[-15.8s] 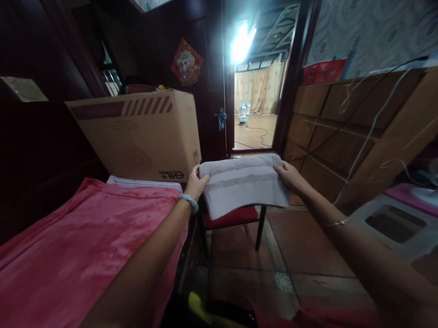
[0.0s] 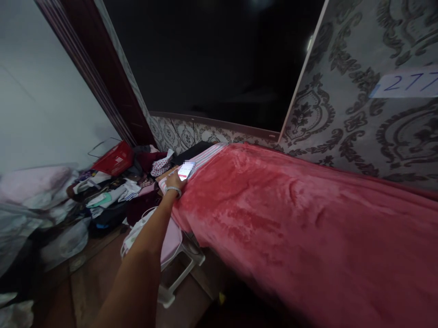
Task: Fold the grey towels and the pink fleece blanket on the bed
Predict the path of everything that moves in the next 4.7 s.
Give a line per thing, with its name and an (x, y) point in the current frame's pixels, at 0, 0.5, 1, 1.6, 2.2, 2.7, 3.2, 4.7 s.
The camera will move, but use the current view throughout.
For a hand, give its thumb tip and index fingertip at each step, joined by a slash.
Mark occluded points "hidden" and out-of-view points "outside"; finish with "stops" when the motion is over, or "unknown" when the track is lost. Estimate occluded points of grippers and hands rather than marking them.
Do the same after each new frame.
pink fleece blanket: (322, 237) (328, 235) (370, 260) (387, 261) (387, 261) (401, 237) (408, 242) (386, 244)
left hand: (189, 181)/(177, 171) (184, 180)/(181, 180) (190, 182)/(185, 176) (227, 176)/(223, 167) (328, 192)/(319, 180) (316, 192)/(314, 176) (313, 192)/(312, 178) (362, 220)/(355, 209)

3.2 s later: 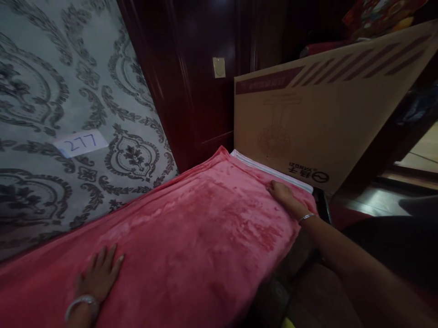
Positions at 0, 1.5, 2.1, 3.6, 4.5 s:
pink fleece blanket: (161, 255) (170, 255) (178, 246) (181, 252) (179, 246)
left hand: (122, 261)/(117, 245) (148, 257)/(150, 244) (147, 262)/(151, 249) (154, 215)/(148, 207) (168, 210)/(166, 201)
right hand: (268, 186)/(269, 187) (298, 190)/(301, 193) (248, 175)/(249, 171) (228, 163)/(228, 162) (226, 174)/(222, 172)

